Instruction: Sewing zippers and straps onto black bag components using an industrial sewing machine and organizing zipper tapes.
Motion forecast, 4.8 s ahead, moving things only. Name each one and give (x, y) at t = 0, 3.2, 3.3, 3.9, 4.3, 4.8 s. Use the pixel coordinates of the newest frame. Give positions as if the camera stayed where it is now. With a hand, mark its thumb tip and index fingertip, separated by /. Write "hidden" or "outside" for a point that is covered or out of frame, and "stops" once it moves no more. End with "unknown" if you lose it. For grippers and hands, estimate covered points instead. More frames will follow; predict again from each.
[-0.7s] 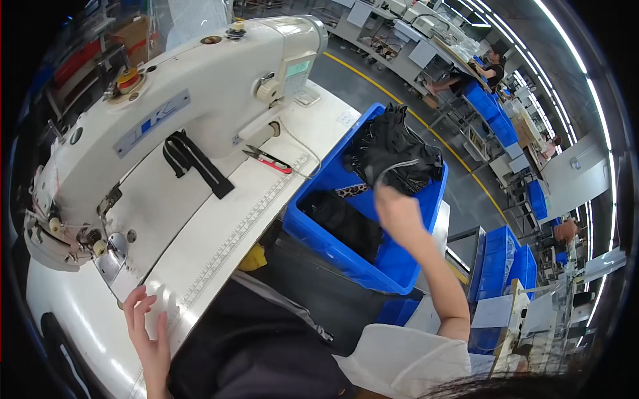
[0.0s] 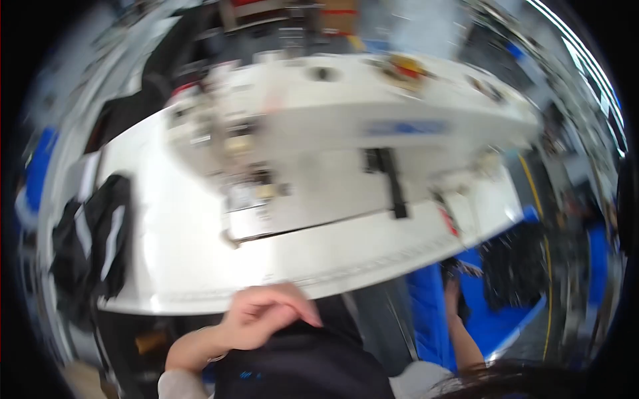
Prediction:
black fabric pouch with label: (108, 234) (122, 238) (131, 239) (188, 251) (217, 254) (217, 252)
left hand: (294, 311)/(310, 315) (136, 272)/(123, 248) (152, 267)/(140, 243) (175, 207)/(175, 197) (235, 188)/(228, 185) (233, 187)/(239, 173)
right hand: (436, 286)/(452, 269) (148, 168)/(135, 178) (165, 179)/(151, 188) (222, 246)/(203, 228) (263, 276)/(241, 256) (273, 275)/(252, 245)

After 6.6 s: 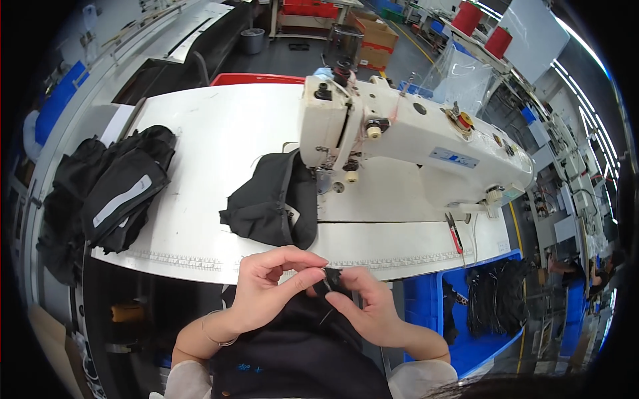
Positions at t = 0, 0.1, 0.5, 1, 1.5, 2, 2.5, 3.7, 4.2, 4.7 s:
black fabric pouch with label: (274, 202) (274, 202) (274, 202) (274, 202) (273, 198) (249, 174) (221, 190) (216, 190) (221, 189) (237, 196)
black zipper tape: (332, 282) (325, 289) (320, 301) (315, 334) (344, 283) (316, 241) (320, 250) (316, 240) (313, 255) (313, 241)
left hand: (318, 276)/(322, 261) (309, 283)/(313, 271) (292, 293)/(292, 289) (229, 320)/(226, 314) (307, 248)/(311, 225) (290, 214)/(295, 196) (281, 230)/(292, 214) (281, 231)/(296, 215) (286, 220)/(302, 211) (290, 227)/(301, 212)
right hand: (331, 290)/(330, 268) (324, 289)/(329, 265) (344, 296)/(351, 288) (401, 311)/(384, 300) (350, 282)/(344, 276) (329, 223)/(323, 208) (328, 225)/(325, 219) (310, 234)/(302, 212) (314, 247)/(306, 227) (321, 228)/(311, 210)

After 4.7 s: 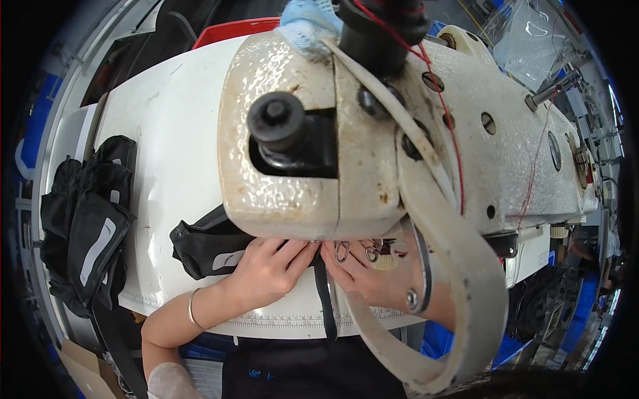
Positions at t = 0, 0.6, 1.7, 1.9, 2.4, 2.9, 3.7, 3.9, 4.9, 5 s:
black fabric pouch with label: (210, 244) (208, 219) (227, 223) (221, 242) (238, 261) (238, 261) (257, 236) (255, 244) (255, 267) (255, 264)
left hand: (292, 262)/(307, 242) (291, 239)/(308, 220) (287, 248)/(298, 232) (293, 266)/(307, 240) (298, 280)/(312, 260) (300, 282)/(313, 261) (275, 313)/(276, 308) (276, 303)/(266, 304) (279, 327)/(291, 316) (273, 325)/(287, 316)
right hand: (335, 266)/(321, 245) (344, 256)/(324, 241) (345, 264)/(330, 253) (342, 276)/(329, 264) (341, 284)/(335, 267) (348, 286)/(340, 275) (320, 316)/(339, 299) (319, 297)/(343, 289) (344, 345)/(326, 323) (343, 340)/(332, 325)

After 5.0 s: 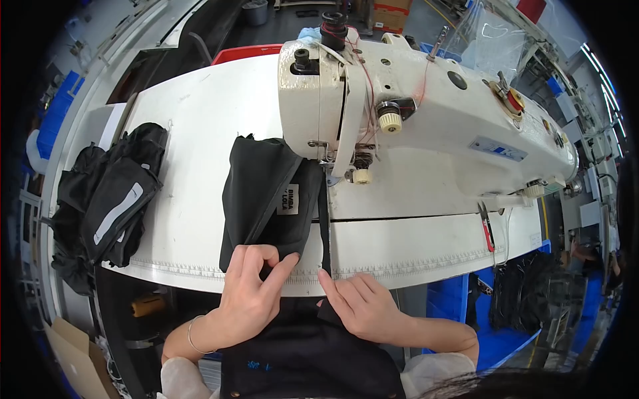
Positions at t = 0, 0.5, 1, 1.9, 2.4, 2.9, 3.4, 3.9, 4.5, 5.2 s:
black fabric pouch with label: (268, 198) (263, 142) (275, 215) (276, 218) (276, 216) (277, 212) hidden hidden (310, 216) (250, 153)
black zipper tape: (326, 242) (322, 239) (323, 253) (322, 247) (323, 246) (321, 228) (345, 256) (345, 248) (345, 238) (359, 270)
left hand: (275, 271)/(289, 253) (254, 132)/(261, 132) (298, 295)/(312, 277) (301, 291)/(314, 276) (304, 290)/(315, 275) (305, 252)/(316, 235) (287, 217)/(300, 205) (291, 214)/(309, 193) (293, 213)/(310, 199) (285, 202)/(291, 190)
right hand: (340, 300)/(329, 278) (339, 301)/(332, 284) (339, 307)/(332, 289) (339, 311)/(333, 292) (340, 313)/(333, 292) (340, 274)/(333, 253) (332, 235)/(328, 222) (341, 239)/(338, 223) (337, 219)/(333, 208) (329, 236)/(314, 221)

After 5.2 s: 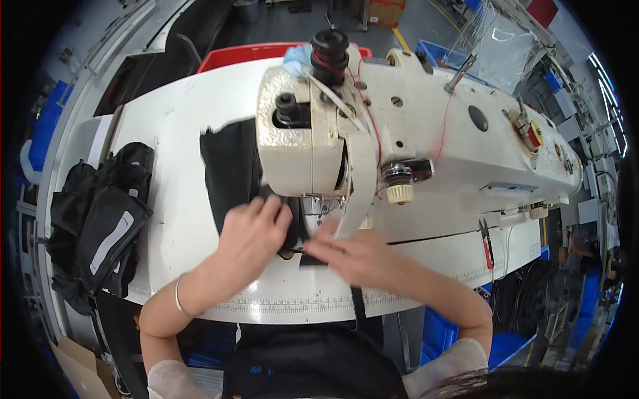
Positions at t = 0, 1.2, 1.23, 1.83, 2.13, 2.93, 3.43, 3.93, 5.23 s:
black fabric pouch with label: (240, 180) (200, 239) (201, 236) (214, 197) (215, 193) (209, 223) (211, 214) (226, 218) (207, 201)
black zipper tape: (357, 297) (302, 277) (303, 274) (311, 268) (312, 264) (320, 300) (317, 306) (317, 306) (324, 259)
left hand: (279, 230)/(286, 218) (287, 235)/(281, 224) (286, 232)/(280, 223) (314, 171)/(321, 153) (303, 175)/(310, 153) (206, 193)/(205, 171) (278, 241)/(272, 205) (301, 252)/(303, 242) (277, 236)/(288, 219)
right hand: (326, 264)/(310, 250) (315, 280)/(300, 269) (317, 281)/(303, 271) (335, 239)/(318, 227) (339, 242)/(320, 231) (268, 220)/(263, 193) (266, 242)/(261, 233) (264, 297)/(249, 273) (328, 245)/(316, 227)

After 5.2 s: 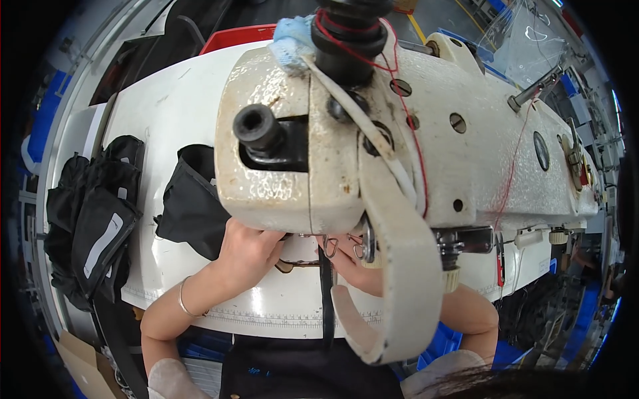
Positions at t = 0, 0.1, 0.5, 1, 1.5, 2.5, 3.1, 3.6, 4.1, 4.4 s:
black fabric pouch with label: (198, 204) (194, 209) (193, 235) (192, 246) (185, 245) (200, 236) (208, 237) (203, 218) (204, 205) (206, 204)
black zipper tape: (326, 284) (329, 278) (324, 284) (320, 289) (323, 291) (319, 291) (319, 290) (311, 287) stops
left hand: (276, 243)/(288, 226) (284, 238)/(292, 225) (285, 254)/(298, 230) (290, 253)/(297, 238) (293, 237)/(294, 231) (298, 255)/(305, 238) (298, 258)/(309, 240) (294, 246)/(305, 233) (296, 243)/(308, 230) (293, 248)/(299, 237)
right hand: (332, 257)/(320, 236) (336, 252)/(320, 236) (340, 263)/(339, 260) (331, 268)/(334, 266) (340, 262)/(341, 261) (343, 272)/(337, 264) (340, 260)/(316, 254) (324, 258)/(306, 235) (352, 243)/(314, 234) (346, 245)/(316, 235)

